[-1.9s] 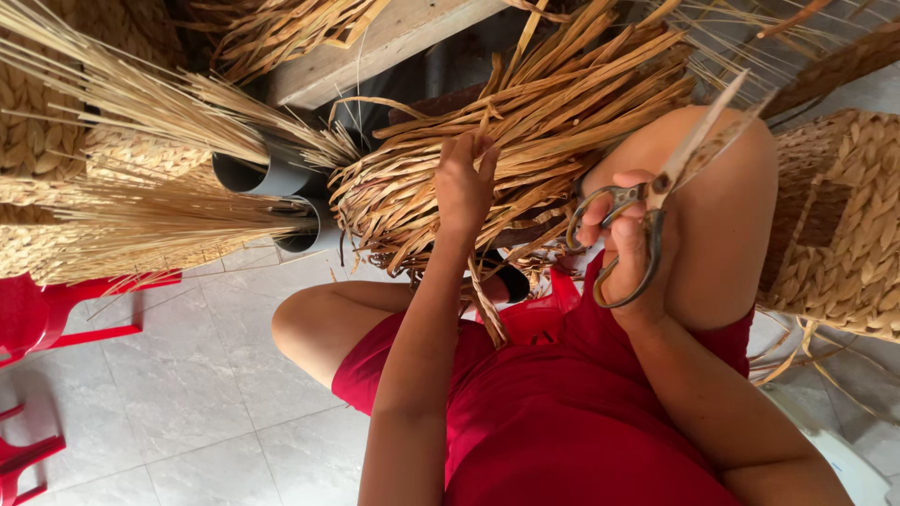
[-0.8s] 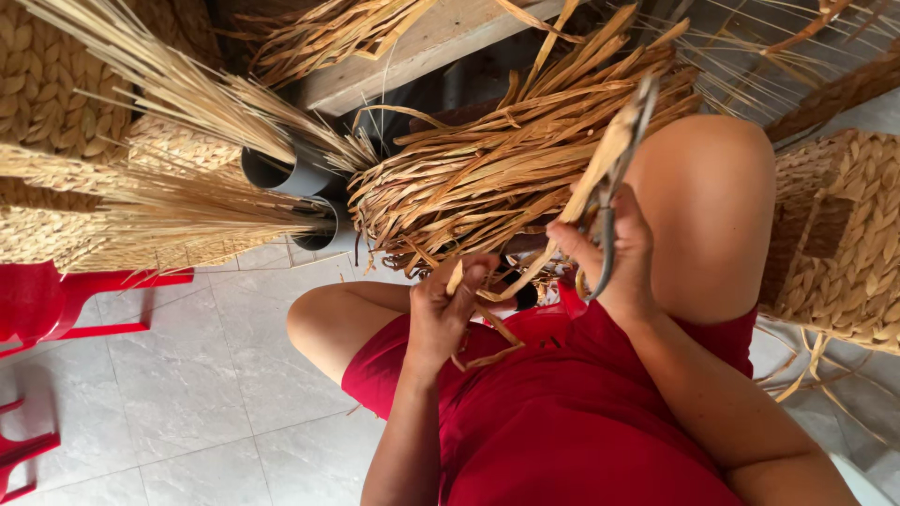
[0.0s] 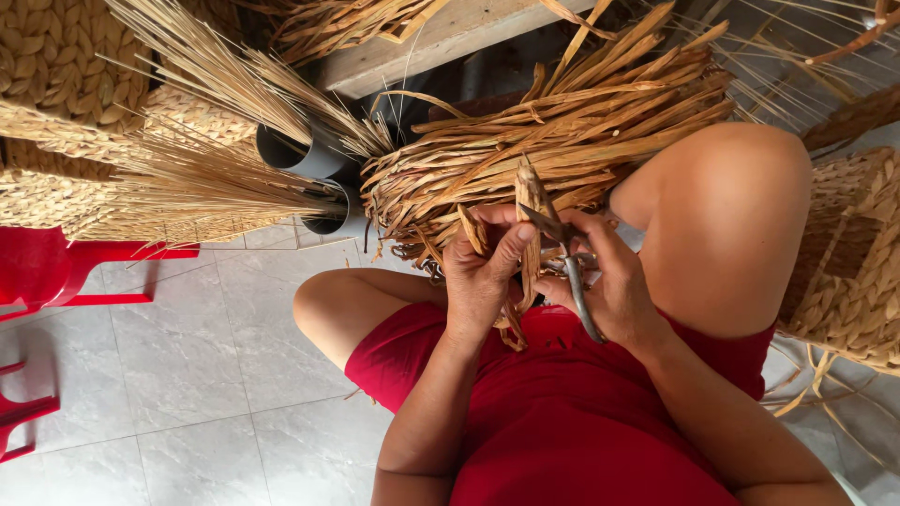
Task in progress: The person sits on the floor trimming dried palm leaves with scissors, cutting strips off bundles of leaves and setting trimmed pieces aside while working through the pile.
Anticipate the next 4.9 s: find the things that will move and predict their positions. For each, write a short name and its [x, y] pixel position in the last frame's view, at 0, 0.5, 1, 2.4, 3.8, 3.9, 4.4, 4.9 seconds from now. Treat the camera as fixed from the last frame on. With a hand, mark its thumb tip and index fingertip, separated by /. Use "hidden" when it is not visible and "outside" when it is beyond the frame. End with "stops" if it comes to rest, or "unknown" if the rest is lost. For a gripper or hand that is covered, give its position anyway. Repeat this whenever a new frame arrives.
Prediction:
metal scissors: [560, 236] [562, 247] [573, 239] [653, 185] [563, 246] [563, 247] [564, 252] [571, 251]
small bunch of dried leaf strips: [503, 250] [509, 250] [510, 248] [492, 224] [492, 251] [493, 251] [500, 250] [505, 246]
left hand: [526, 230]/[522, 217] [540, 235]/[535, 224] [534, 234]/[531, 223] [518, 227]/[512, 224] [530, 246]/[524, 232] [533, 247]/[527, 234] [538, 250]/[530, 237] [539, 250]/[533, 240]
right hand: [539, 285]/[564, 219] [535, 287]/[559, 226] [548, 279]/[562, 234] [607, 204]/[620, 181] [532, 288]/[568, 223] [530, 289]/[566, 224] [536, 288]/[560, 235] [544, 285]/[566, 237]

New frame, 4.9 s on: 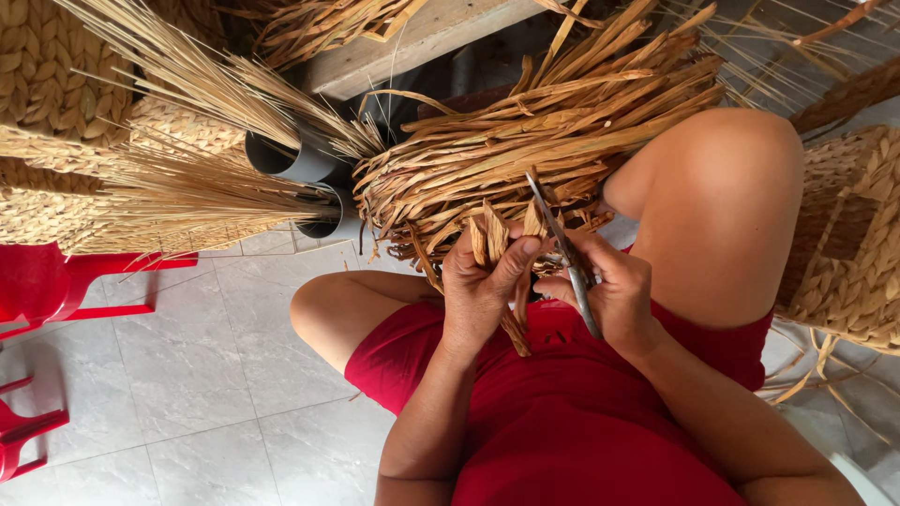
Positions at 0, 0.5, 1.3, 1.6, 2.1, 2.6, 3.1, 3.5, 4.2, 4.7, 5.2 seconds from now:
metal scissors: [562, 246] [570, 242] [565, 247] [582, 233] [680, 174] [580, 213] [613, 196] [599, 202] [536, 238] [542, 243] [547, 241]
small bunch of dried leaf strips: [495, 245] [505, 244] [549, 154] [527, 142] [487, 263] [491, 241] [486, 234] [493, 247] [471, 239] [484, 237] [487, 242]
left hand: [530, 246]/[523, 237] [535, 248]/[529, 241] [568, 149]/[555, 141] [544, 143]/[534, 147] [513, 268]/[515, 261] [523, 243]/[514, 230] [512, 235]/[512, 225] [526, 249]/[513, 230] [497, 233]/[498, 235] [516, 239]/[514, 231] [526, 245]/[523, 237]
right hand: [537, 282]/[557, 232] [542, 277]/[561, 230] [544, 277]/[551, 240] [555, 264]/[560, 228] [598, 208]/[633, 166] [530, 244]/[550, 196] [545, 242]/[568, 190] [541, 244]/[559, 197] [510, 287]/[537, 215] [517, 277]/[538, 225] [517, 294]/[548, 226]

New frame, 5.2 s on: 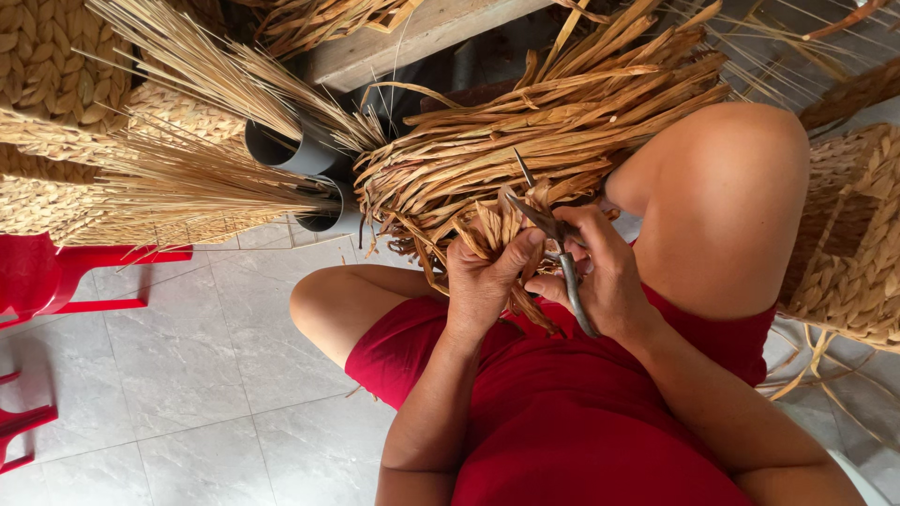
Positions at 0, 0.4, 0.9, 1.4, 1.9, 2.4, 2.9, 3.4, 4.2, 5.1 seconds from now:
metal scissors: [555, 233] [564, 240] [708, 188] [702, 170] [698, 155] [627, 190] [552, 229] [555, 229] [756, 181] [700, 169]
small bunch of dried leaf strips: [495, 233] [500, 230] [514, 144] [527, 137] [488, 213] [522, 232] [476, 230] [487, 231] [501, 182] [468, 186]
left hand: [535, 237]/[531, 229] [522, 225]/[524, 218] [534, 151]/[524, 145] [538, 135]/[530, 119] [512, 214]/[507, 206] [553, 243]/[539, 213] [511, 224]/[513, 203] [521, 230]/[523, 214] [528, 193]/[512, 180] [503, 186]/[496, 186]
right hand: [524, 287]/[557, 219] [532, 278]/[551, 230] [659, 217]/[655, 186] [666, 194]/[660, 169] [630, 184]/[666, 139] [559, 224]/[592, 174] [525, 279]/[552, 209] [524, 275]/[554, 214] [698, 209]/[700, 179] [646, 193]/[659, 167]

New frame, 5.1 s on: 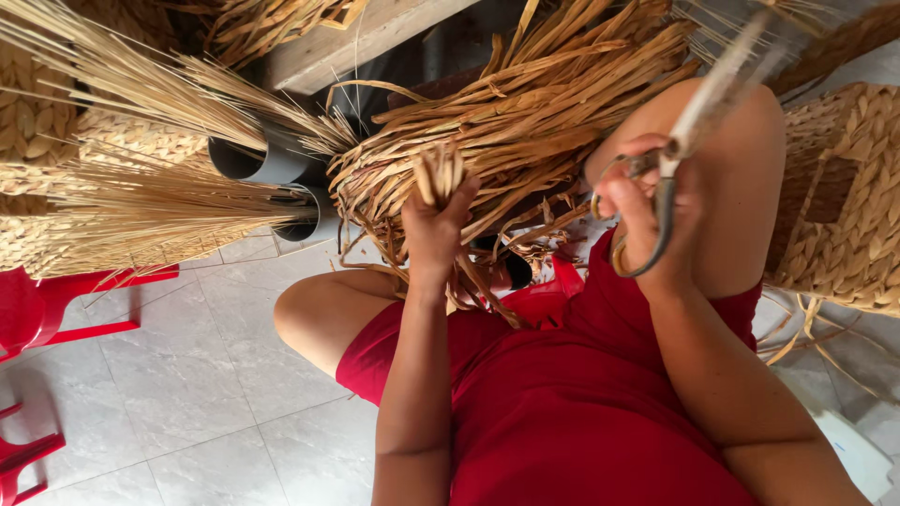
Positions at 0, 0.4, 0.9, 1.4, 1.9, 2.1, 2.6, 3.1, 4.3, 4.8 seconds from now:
metal scissors: [669, 152] [608, 157] [548, 264] [668, 181] [743, 150] [736, 148] [630, 172] [526, 209] [687, 179] [751, 165]
small bunch of dried leaf strips: [439, 186] [493, 259] [448, 214] [406, 204] [526, 156] [530, 153] [451, 174] [460, 225] [477, 188] [543, 172]
left hand: [474, 182]/[467, 182] [515, 268]/[502, 246] [498, 213]/[482, 194] [443, 192]/[443, 182] [542, 166]/[520, 147] [543, 163]/[523, 154] [489, 167]/[488, 161] [498, 221]/[496, 206] [511, 198]/[491, 183] [545, 184]/[534, 164]
right hand: [616, 181]/[628, 152] [559, 195]/[569, 164] [514, 262]/[524, 241] [607, 214]/[620, 171] [676, 181]/[685, 144] [669, 180]/[681, 141] [582, 204]/[600, 155] [503, 251]/[527, 188] [625, 204]/[645, 176] [695, 190]/[699, 154]

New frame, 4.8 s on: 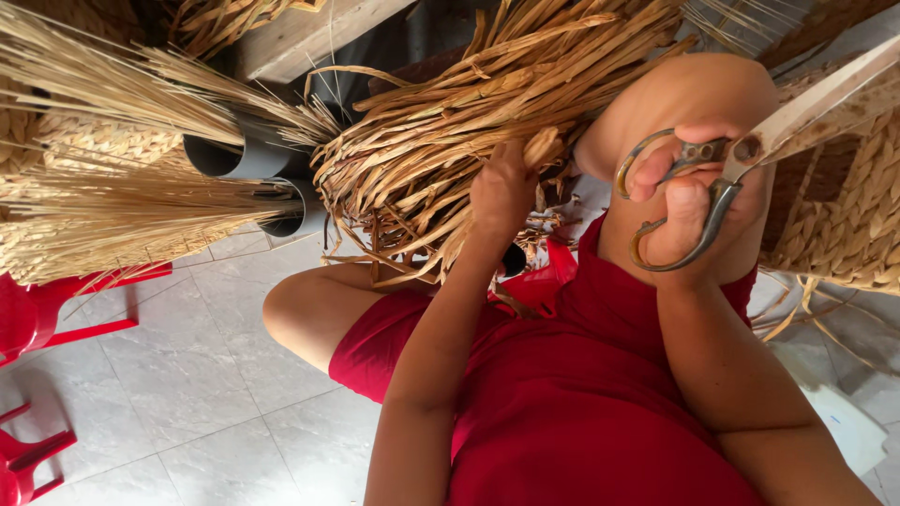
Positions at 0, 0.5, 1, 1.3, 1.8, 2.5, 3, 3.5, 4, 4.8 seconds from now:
metal scissors: [744, 152] [739, 144] [727, 145] [719, 145] [698, 140] [583, 179] [524, 248] [539, 204] [595, 173] [684, 141]
small bunch of dried leaf strips: [532, 157] [525, 195] [439, 273] [436, 271] [437, 212] [430, 232] [429, 186] [422, 210] [428, 202] [481, 248]
left hand: [535, 170]/[522, 149] [521, 209]/[511, 205] [529, 236]/[517, 227] [526, 240]/[512, 228] [465, 226]/[464, 217] [469, 236]/[472, 213] [474, 178]/[465, 153] [461, 212]/[444, 190] [463, 206]/[442, 172] [535, 198]/[530, 192]
right hand: [685, 180]/[689, 141] [676, 174]/[682, 140] [666, 175]/[670, 141] [662, 174]/[666, 140] [623, 174]/[646, 140] [537, 217]/[543, 183] [505, 264]/[498, 239] [528, 255]/[525, 195] [573, 215]/[570, 186] [658, 188]/[639, 146]

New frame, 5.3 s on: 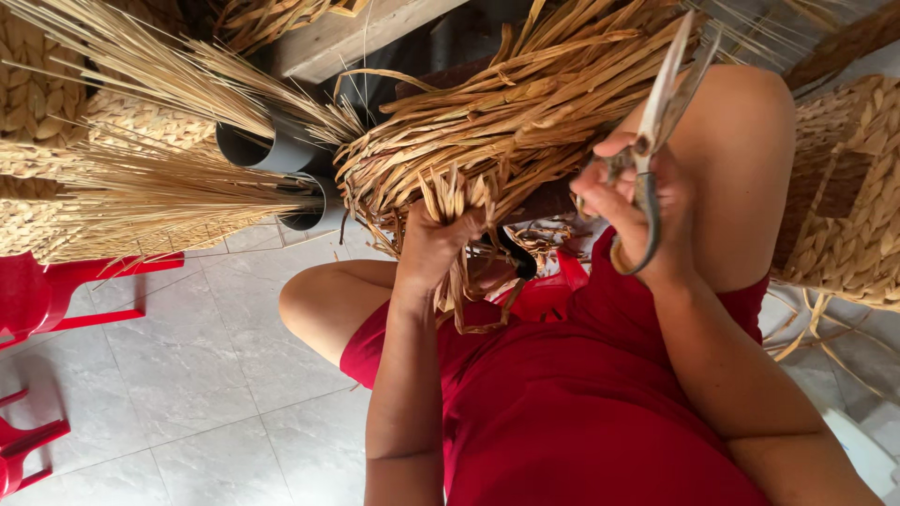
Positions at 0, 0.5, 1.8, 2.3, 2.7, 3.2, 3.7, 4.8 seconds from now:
metal scissors: [643, 149] [667, 138] [563, 203] [730, 146] [738, 145] [713, 139] [555, 151] [519, 228]
small bunch of dried leaf strips: [454, 208] [452, 226] [473, 205] [497, 177] [521, 181] [433, 174] [423, 193] [383, 149]
left hand: [485, 213]/[483, 217] [487, 234]/[485, 205] [503, 206]/[493, 189] [524, 185]/[503, 166] [523, 176]/[516, 171] [467, 178]/[459, 177] [462, 196]/[460, 184] [429, 128]/[418, 105]
right hand: [593, 191]/[606, 151] [592, 177]/[623, 144] [548, 245]/[547, 202] [690, 181]/[680, 151] [704, 182]/[684, 150] [674, 176]/[662, 146] [522, 192]/[526, 153] [488, 246]/[494, 216]

